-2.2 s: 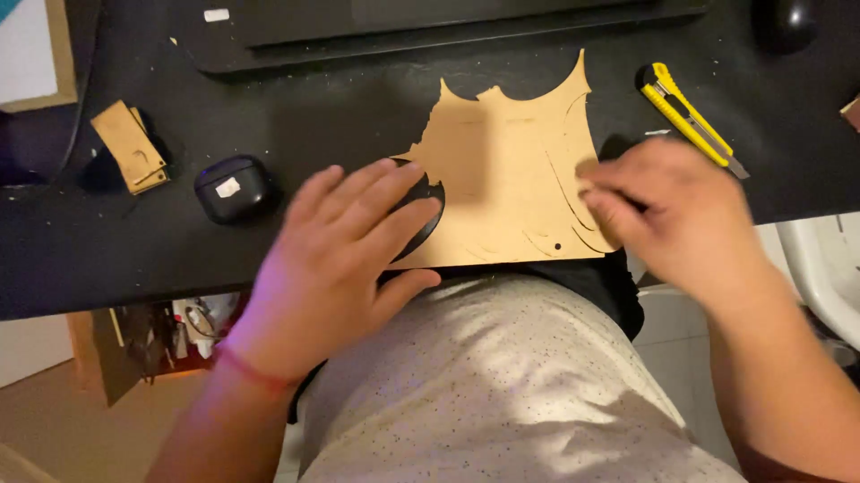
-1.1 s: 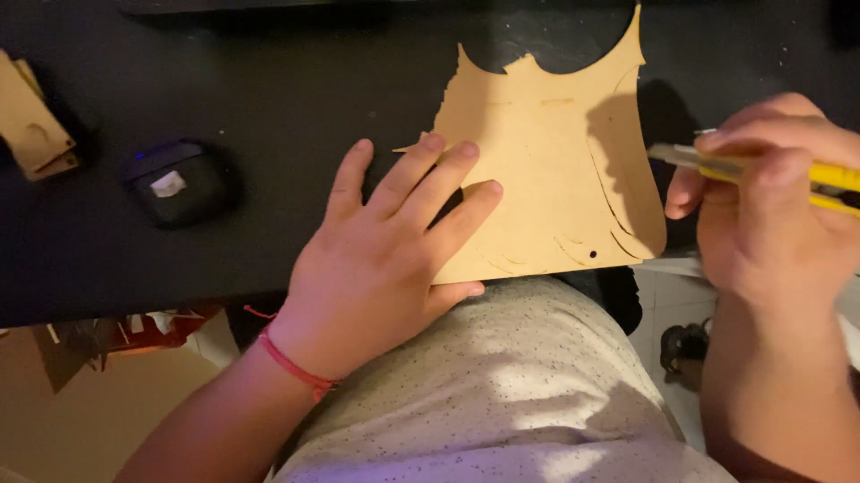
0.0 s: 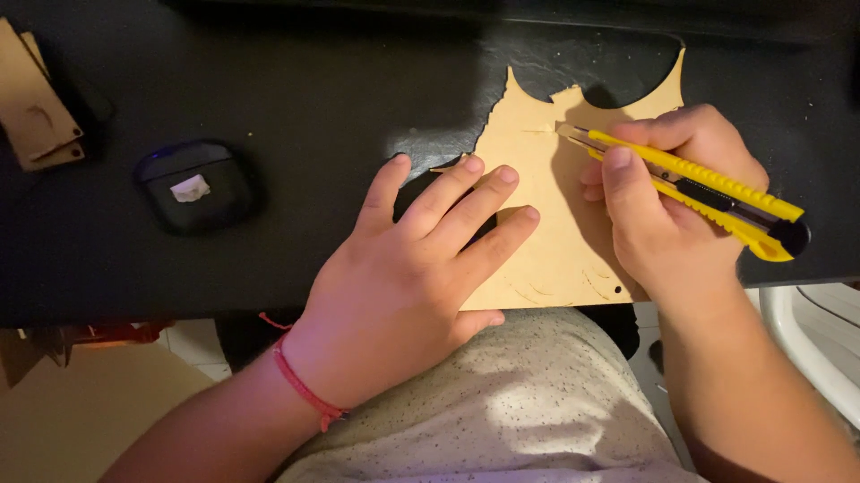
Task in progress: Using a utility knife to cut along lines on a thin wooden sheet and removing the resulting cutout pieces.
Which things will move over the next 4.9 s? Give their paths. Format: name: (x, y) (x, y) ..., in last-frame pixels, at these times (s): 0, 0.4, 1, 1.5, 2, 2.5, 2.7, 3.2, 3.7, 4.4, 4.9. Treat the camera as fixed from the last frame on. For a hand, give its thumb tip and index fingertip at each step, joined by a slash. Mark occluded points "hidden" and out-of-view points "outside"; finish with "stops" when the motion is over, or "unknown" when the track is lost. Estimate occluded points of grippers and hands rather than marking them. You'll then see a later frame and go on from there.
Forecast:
yellow utility knife: (699, 189) (689, 191) (677, 205) (678, 217) (682, 226) (680, 236) (680, 237) (679, 247) (676, 260) (696, 272) (761, 176)
left hand: (492, 322)/(524, 221) (490, 320)/(523, 221) (490, 320)/(522, 221) (488, 318)/(523, 221) (492, 315)/(523, 218) (492, 314)/(522, 219) (491, 311)/(522, 217) (491, 310)/(523, 218) (488, 305)/(523, 217) (484, 309)/(484, 217) (496, 333)/(537, 227)
right hand: (617, 136)/(624, 141) (612, 140)/(621, 143) (607, 158)/(615, 152) (608, 166)/(617, 159) (612, 173)/(622, 171) (611, 183)/(619, 177) (611, 185)/(620, 179) (609, 196)/(619, 189) (612, 207)/(617, 202) (673, 240)/(654, 214) (672, 164)/(667, 136)

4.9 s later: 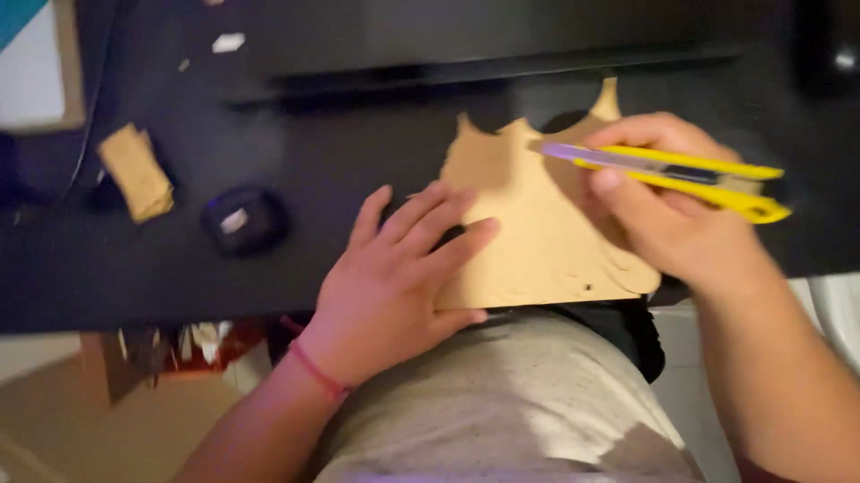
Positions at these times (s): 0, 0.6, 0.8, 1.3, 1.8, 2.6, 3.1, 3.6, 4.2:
yellow utility knife: (675, 173) (638, 210) (630, 215) (625, 225) (614, 230) (612, 240) (599, 244) (593, 249) (594, 256)
left hand: (479, 322)/(493, 228) (476, 315)/(484, 220) (474, 312)/(484, 219) (477, 310)/(482, 220) (477, 311)/(482, 219) (480, 302)/(482, 217) (476, 291)/(481, 217) (478, 271)/(481, 216) (476, 260)/(479, 215)
right hand: (592, 171)/(591, 150) (561, 191)/(575, 181) (559, 191)/(574, 186) (557, 197)/(568, 192) (555, 203)/(563, 197) (558, 213)/(570, 202) (551, 216)/(566, 208) (550, 220)/(563, 212) (551, 223)/(565, 217)

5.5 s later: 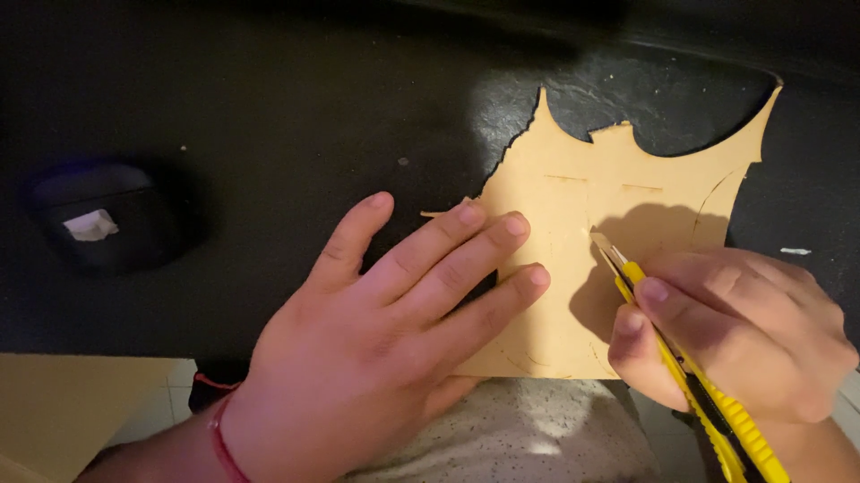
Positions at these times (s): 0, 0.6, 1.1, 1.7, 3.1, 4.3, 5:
yellow utility knife: (692, 378) (703, 393) (694, 340) (689, 328) (685, 346) (826, 267) (806, 363)
left hand: (489, 345)/(536, 281) (482, 346)/(537, 284) (484, 351)/(538, 282) (480, 340)/(536, 280) (486, 340)/(537, 282) (488, 349)/(540, 285) (496, 393)/(546, 295)
right hand: (627, 300)/(647, 297) (640, 314)/(649, 308) (633, 264)/(658, 252) (632, 259)/(651, 244) (623, 272)/(645, 271) (836, 311)/(748, 284) (734, 317)/(771, 296)

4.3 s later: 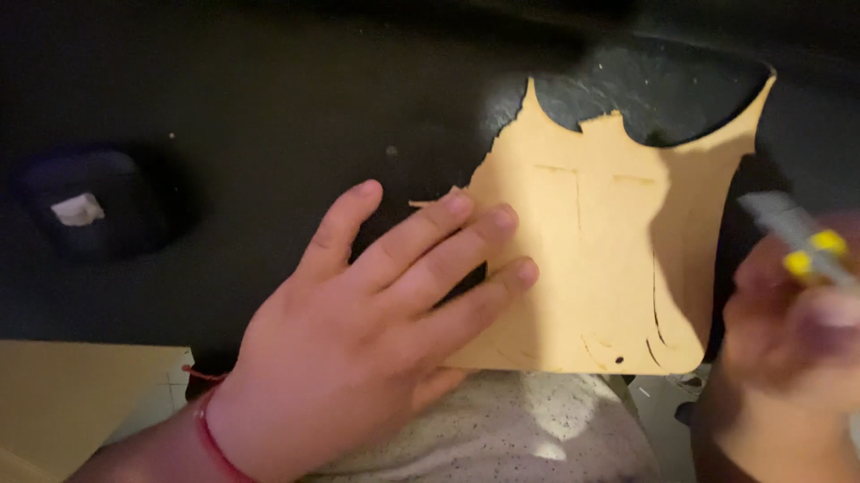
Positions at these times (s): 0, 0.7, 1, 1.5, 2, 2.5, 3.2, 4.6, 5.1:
yellow utility knife: (820, 258) (795, 352) (744, 365) (709, 362) (699, 358) (691, 375) (706, 375) (688, 411) (687, 428)
left hand: (475, 339)/(524, 272) (484, 385)/(530, 283) (501, 370)/(541, 286) (488, 374)/(537, 286) (487, 363)/(530, 286) (484, 366)/(531, 288) (477, 374)/(534, 282) (496, 363)/(528, 287) (475, 374)/(529, 288)
right hand: (829, 302)/(743, 277) (721, 305)/(761, 285) (662, 293)/(697, 275) (633, 282)/(660, 268) (629, 286)/(662, 263) (625, 297)/(651, 293) (633, 296)/(655, 287) (622, 328)/(635, 328) (619, 343)/(640, 345)

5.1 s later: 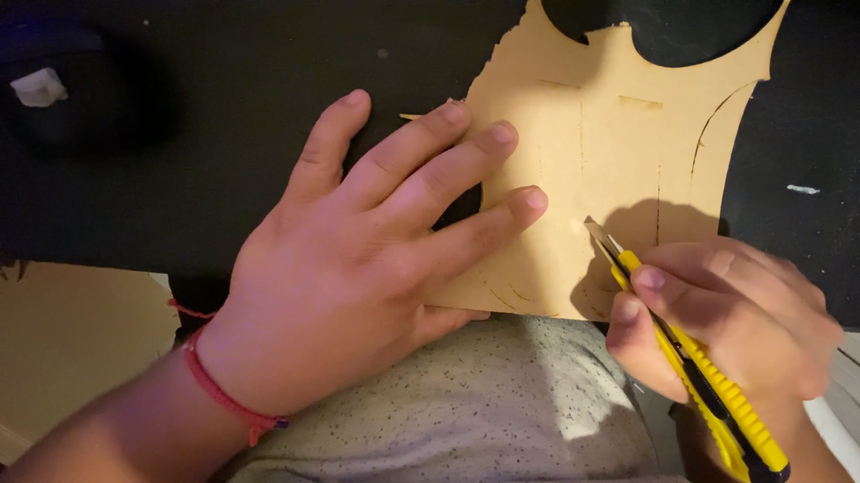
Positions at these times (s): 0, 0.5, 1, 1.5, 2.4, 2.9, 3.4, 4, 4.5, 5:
yellow utility knife: (693, 362) (694, 372) (692, 375) (699, 384) (695, 396) (699, 404) (759, 386) (705, 377) (692, 392) (690, 399)
left hand: (470, 315)/(531, 206) (475, 313)/(529, 206) (480, 305)/(527, 206) (479, 295)/(525, 207) (474, 311)/(524, 203) (474, 312)/(525, 206) (464, 323)/(526, 206) stops
right hand: (623, 278)/(645, 281) (622, 289)/(642, 285) (619, 298)/(640, 296) (621, 300)/(639, 299) (626, 323)/(643, 317) (624, 333)/(655, 328) (666, 317)/(708, 363) (628, 320)/(646, 305) (624, 323)/(645, 321) (623, 331)/(649, 330)

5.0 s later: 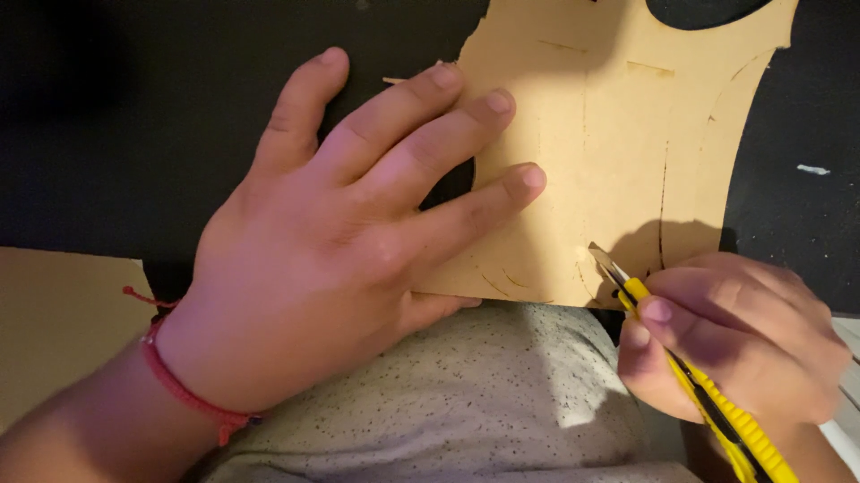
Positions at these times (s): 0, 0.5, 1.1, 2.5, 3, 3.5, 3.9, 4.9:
yellow utility knife: (696, 389) (701, 396) hidden outside stops
thin laser-cut wooden sheet: (593, 157) (593, 157) (593, 157) (594, 459) (582, 409) (568, 394) (572, 422) (586, 433)
left hand: (463, 306)/(527, 182) (456, 302)/(525, 185) (467, 304)/(514, 216) outside outside outside outside outside
right hand: (628, 318)/(656, 317) (629, 327)/(656, 327) outside outside/(635, 411) (652, 473)/(651, 356) (641, 429)/(644, 368) outside/(606, 394) outside/(644, 410)

